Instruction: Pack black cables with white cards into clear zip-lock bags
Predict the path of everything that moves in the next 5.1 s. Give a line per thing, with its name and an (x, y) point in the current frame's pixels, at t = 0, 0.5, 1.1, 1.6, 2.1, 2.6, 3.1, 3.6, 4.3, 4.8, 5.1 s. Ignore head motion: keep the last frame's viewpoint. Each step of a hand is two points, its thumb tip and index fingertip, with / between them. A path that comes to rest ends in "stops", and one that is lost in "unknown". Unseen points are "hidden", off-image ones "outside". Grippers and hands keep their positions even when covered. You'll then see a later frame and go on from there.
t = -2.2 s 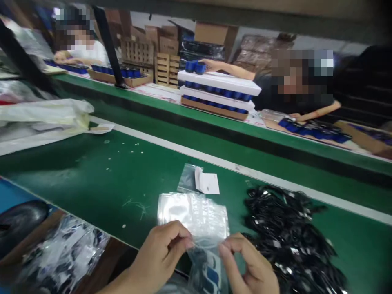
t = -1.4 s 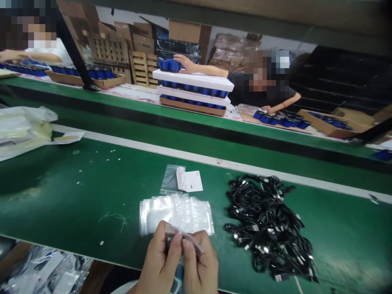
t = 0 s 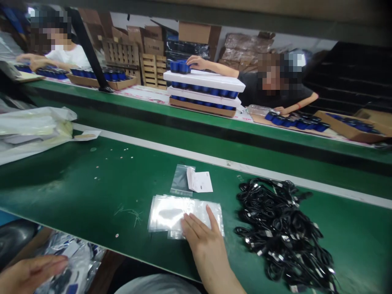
clear zip-lock bag: hidden hidden (196, 242) (189, 242) (184, 236) (184, 223) (188, 218) (178, 212) (175, 220) (168, 211) (171, 212)
right hand: (189, 227)/(179, 220) (191, 230)/(180, 232) (202, 234)/(211, 233) (185, 248)/(203, 243) (183, 247)/(195, 242) (189, 242)/(186, 237) (194, 237)/(189, 246) (187, 222)/(183, 230) (190, 227)/(186, 242) (188, 189)/(192, 192) (189, 172)/(194, 172)

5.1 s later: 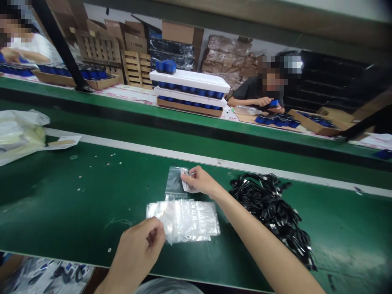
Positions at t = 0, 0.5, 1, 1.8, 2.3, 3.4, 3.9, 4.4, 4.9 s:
clear zip-lock bag: (168, 217) (171, 209) (166, 200) (164, 198) (179, 209) (180, 210) (181, 208) (180, 211) (178, 217)
white printed card: hidden (195, 182) (196, 193) (171, 234) (185, 239) (179, 207) (181, 206) (180, 208) (175, 216)
coiled black cable: hidden hidden hidden hidden hidden hidden hidden (207, 230) (195, 230)
left hand: (161, 224)/(155, 245) (165, 211)/(164, 227) (158, 206)/(160, 218) (149, 202)/(153, 213) (170, 219)/(173, 223) (190, 229)/(188, 232) (190, 220)/(187, 230) (189, 220)/(188, 231) (186, 237)/(191, 240)
right hand: (183, 174)/(188, 174) (193, 176)/(192, 176) (200, 193)/(201, 204) (164, 244)/(164, 246) (188, 245)/(182, 248) (216, 221)/(210, 213) (246, 184)/(240, 185) (216, 231)/(212, 238) (196, 236)/(193, 223)

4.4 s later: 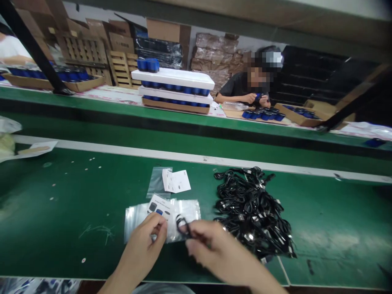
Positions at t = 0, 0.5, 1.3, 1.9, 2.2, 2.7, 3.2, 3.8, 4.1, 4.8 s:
clear zip-lock bag: (159, 212) (157, 220) (136, 279) (115, 289) (119, 281) (130, 275) outside (143, 280) (145, 274) (145, 279)
white printed card: (159, 210) (154, 218) (133, 277) (111, 288) (113, 278) hidden hidden hidden hidden hidden
coiled black cable: (185, 229) (175, 231) (140, 282) outside (125, 285) (132, 279) outside (143, 279) (144, 276) (146, 281)
left hand: (168, 222)/(167, 233) (164, 239)/(170, 241) outside outside outside outside outside/(146, 265) (142, 261)/(153, 264) (140, 256)/(145, 262) (145, 255)/(146, 268)
right hand: (194, 230)/(189, 238) (176, 237)/(173, 224) outside/(140, 276) outside (142, 292)/outside (145, 288)/(134, 284) outside (167, 265)/(163, 256) (161, 258)/(168, 244) (162, 254)/(162, 267)

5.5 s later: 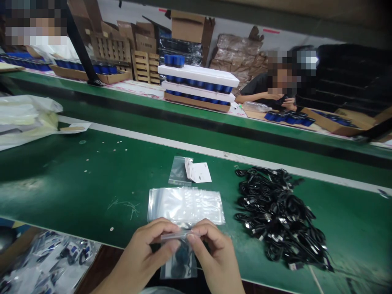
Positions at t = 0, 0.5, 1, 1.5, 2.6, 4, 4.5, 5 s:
clear zip-lock bag: (178, 256) (178, 261) (181, 259) (184, 269) hidden hidden hidden hidden
coiled black cable: (181, 257) (179, 264) (180, 265) (185, 275) hidden hidden hidden hidden
clear zip-lock bag: (180, 171) (180, 171) (180, 171) (180, 171) (180, 171) (167, 199) (180, 230) (179, 233)
left hand: (179, 240)/(181, 238) (169, 246)/(177, 249) (177, 240)/(186, 252) (184, 240)/(183, 254) (68, 244)/(84, 236) (160, 212)/(167, 210) (172, 252)/(189, 239) (184, 244)/(188, 255)

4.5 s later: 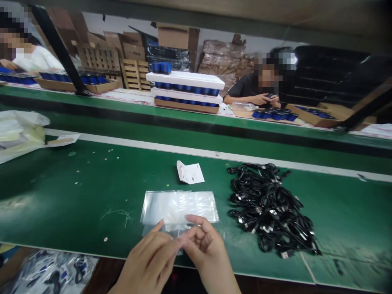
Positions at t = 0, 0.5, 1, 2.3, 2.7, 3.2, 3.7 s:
clear zip-lock bag: (175, 232) (173, 235) (174, 230) (169, 210) (166, 208) (158, 202) (143, 188)
white printed card: hidden hidden hidden hidden hidden (191, 208) (157, 249)
left hand: (168, 255)/(183, 239) (178, 245)/(183, 255) (179, 237)/(175, 258) (162, 225)/(159, 243) (163, 224)/(160, 243) (153, 211)/(159, 221) (139, 209)/(144, 216)
right hand: (179, 238)/(186, 220) (174, 252)/(178, 235) (184, 244)/(175, 233) (181, 179)/(186, 174) (181, 164)/(183, 164) (196, 197)/(198, 211) (155, 258)/(174, 221)

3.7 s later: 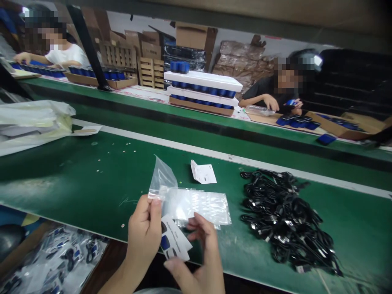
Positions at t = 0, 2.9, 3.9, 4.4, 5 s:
clear zip-lock bag: (161, 181) hidden (186, 209) (202, 219) (201, 215)
white printed card: (173, 241) hidden (185, 207) (198, 216) (198, 212)
coiled black cable: hidden (296, 248) (205, 231) (205, 228) (203, 218)
right hand: (172, 249)/(190, 217) (299, 234)/(303, 239) (210, 239)/(212, 235) (216, 244)/(212, 249) (222, 238)/(214, 230)

